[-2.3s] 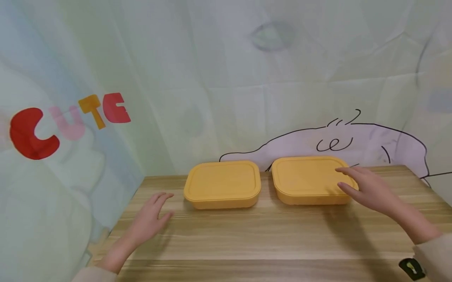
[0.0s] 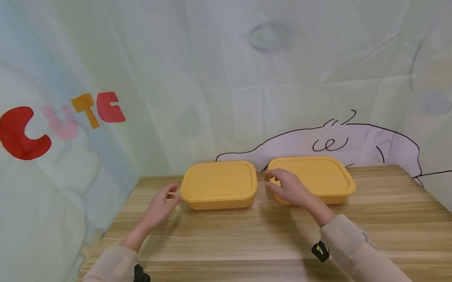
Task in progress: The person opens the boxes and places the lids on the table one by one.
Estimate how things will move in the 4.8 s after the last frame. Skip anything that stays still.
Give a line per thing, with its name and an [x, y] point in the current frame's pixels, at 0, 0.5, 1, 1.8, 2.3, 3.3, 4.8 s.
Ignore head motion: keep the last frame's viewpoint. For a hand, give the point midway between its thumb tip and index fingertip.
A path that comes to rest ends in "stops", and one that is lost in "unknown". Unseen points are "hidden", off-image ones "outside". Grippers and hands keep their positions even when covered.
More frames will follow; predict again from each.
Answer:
yellow plastic box: [220, 204] [220, 204] [220, 204] [219, 204] [219, 203] [218, 205] [218, 215]
right hand: [256, 179] [249, 179] [245, 178] [245, 172] [243, 174] [242, 177] [243, 182]

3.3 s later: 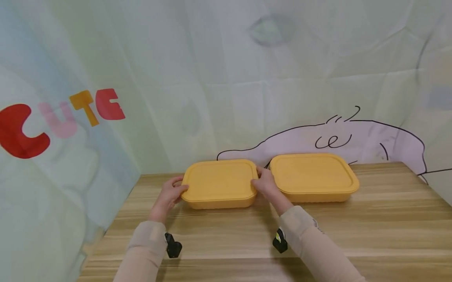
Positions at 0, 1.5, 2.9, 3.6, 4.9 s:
yellow plastic lid: [220, 180] [219, 188] [216, 198] [216, 203] [215, 211]
yellow plastic box: [220, 204] [219, 213] [217, 225] [216, 232] [215, 242]
left hand: [179, 181] [177, 189] [175, 197] [172, 202] [171, 209]
right hand: [244, 175] [244, 180] [243, 189] [243, 194] [243, 202]

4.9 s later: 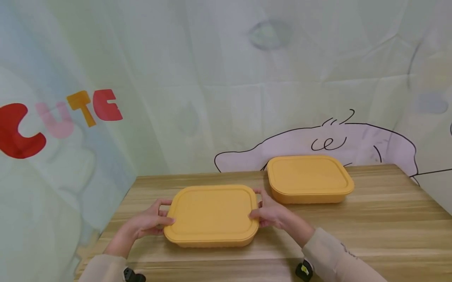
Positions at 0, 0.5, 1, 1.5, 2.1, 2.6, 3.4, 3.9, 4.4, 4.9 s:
yellow plastic lid: [213, 212] [212, 215] [212, 217] [212, 216] [211, 220] [211, 224] [210, 229] [210, 230] [211, 232] [210, 237]
yellow plastic box: [213, 244] [212, 246] [212, 249] [212, 249] [211, 253] [210, 258] [210, 265] [210, 267] [210, 270] [210, 276]
left hand: [168, 210] [167, 212] [168, 211] [168, 212] [167, 214] [166, 217] [164, 222] [164, 224] [163, 225] [162, 230]
right hand: [241, 203] [241, 204] [241, 206] [241, 206] [241, 209] [241, 212] [242, 216] [242, 218] [243, 220] [243, 224]

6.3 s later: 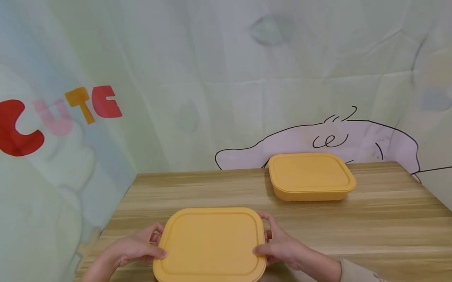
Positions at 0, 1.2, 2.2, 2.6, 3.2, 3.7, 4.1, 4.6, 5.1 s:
left hand: [162, 242] [159, 249] [158, 252] unknown
right hand: [246, 231] [246, 238] stops

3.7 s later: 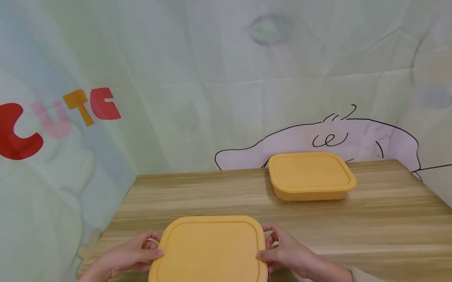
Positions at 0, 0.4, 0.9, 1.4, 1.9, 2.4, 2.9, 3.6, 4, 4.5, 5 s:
right hand: [249, 241] [248, 241] [248, 241] [247, 241] [249, 240] [249, 240] [249, 239] [250, 238] [250, 236] [249, 234] [249, 231]

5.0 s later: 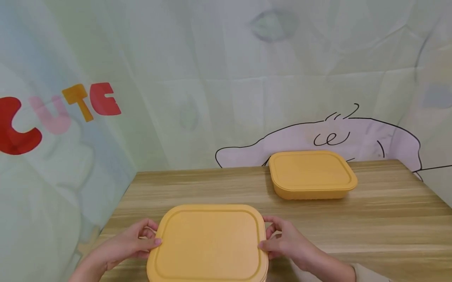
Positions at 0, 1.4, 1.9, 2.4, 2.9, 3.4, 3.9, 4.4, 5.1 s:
yellow plastic lid: [209, 243] [210, 238] [210, 236] [211, 233] [212, 229] [212, 225] [212, 222] [214, 219] [214, 217]
left hand: [155, 234] [156, 230] [157, 228] [158, 225] [159, 221] [159, 219] [160, 216] [161, 213] [160, 212]
right hand: [249, 229] [249, 224] [250, 221] [251, 217] [250, 212] [250, 209] [251, 207] [252, 205] [252, 202]

